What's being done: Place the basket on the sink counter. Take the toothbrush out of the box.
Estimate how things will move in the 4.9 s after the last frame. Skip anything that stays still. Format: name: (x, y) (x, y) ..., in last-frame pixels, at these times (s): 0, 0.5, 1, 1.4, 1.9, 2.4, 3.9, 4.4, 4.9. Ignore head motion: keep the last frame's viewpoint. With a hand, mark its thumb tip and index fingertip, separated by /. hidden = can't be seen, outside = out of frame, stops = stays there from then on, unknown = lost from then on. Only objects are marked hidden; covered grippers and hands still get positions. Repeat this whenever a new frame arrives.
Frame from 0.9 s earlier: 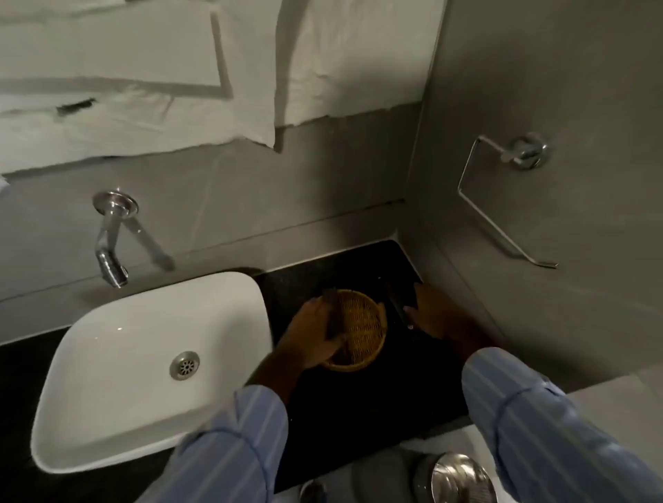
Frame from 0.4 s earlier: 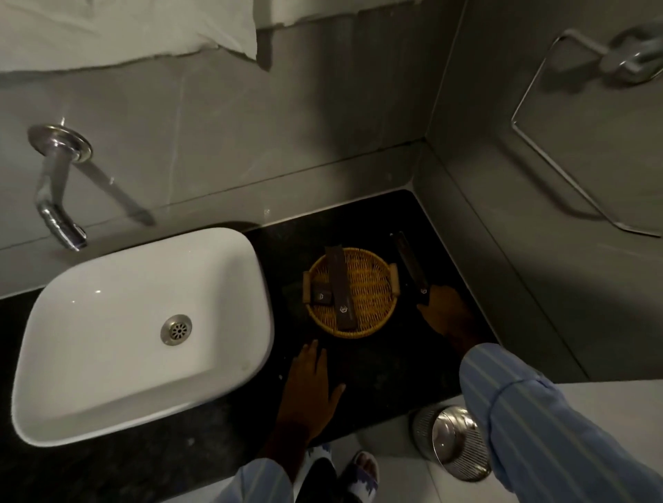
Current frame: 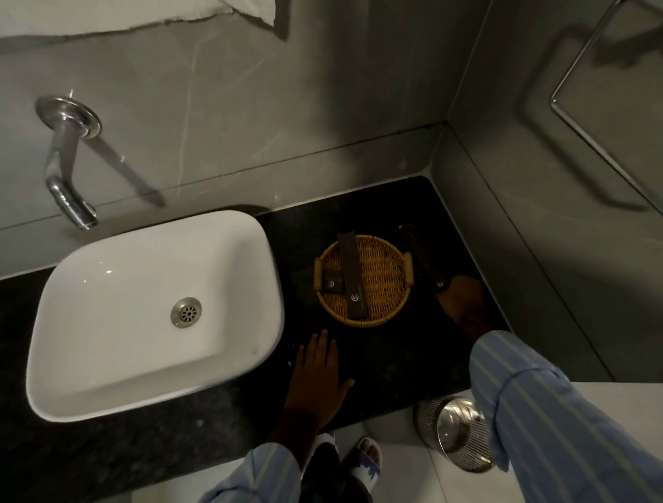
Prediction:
long dark brown toothbrush box: (424, 257) (438, 199) (429, 122) (447, 88) (455, 78) (446, 81) outside outside outside
white toothbrush: hidden hidden hidden hidden hidden hidden (369, 78) (389, 53) (367, 53)
small red and blue toothpaste tube: hidden hidden hidden hidden hidden hidden (390, 73) (409, 59) (349, 121)
left hand: (351, 375)/(332, 336) (368, 274)/(350, 230) (411, 18)/(410, 47) outside outside outside (374, 39)/(387, 48) (403, 69)/(391, 78) (340, 134)/(342, 146)
right hand: (443, 292)/(450, 297) (477, 254)/(490, 254) (514, 202)/(519, 174) (556, 166)/(562, 126) (582, 156)/(588, 109) (566, 156)/(573, 113) outside outside outside

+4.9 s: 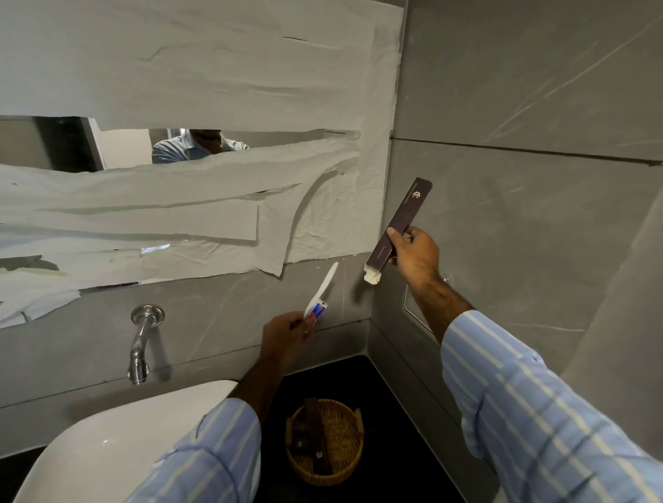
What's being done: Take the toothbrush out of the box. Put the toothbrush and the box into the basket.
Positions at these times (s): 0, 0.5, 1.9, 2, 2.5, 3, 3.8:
long dark brown toothbrush box: (399, 226) (398, 354) outside outside outside outside hidden
white toothbrush: (321, 290) (354, 349) outside outside outside (401, 460) (346, 405)
small red and blue toothpaste tube: (315, 313) (357, 368) outside outside outside (380, 443) (329, 407)
left hand: (311, 318)/(312, 323) (359, 376)/(360, 381) outside outside outside (380, 440)/(378, 430) (332, 401)/(329, 395)
right hand: (391, 229)/(393, 232) (405, 357)/(404, 366) outside outside outside (396, 454)/(395, 450) (342, 395)/(351, 375)

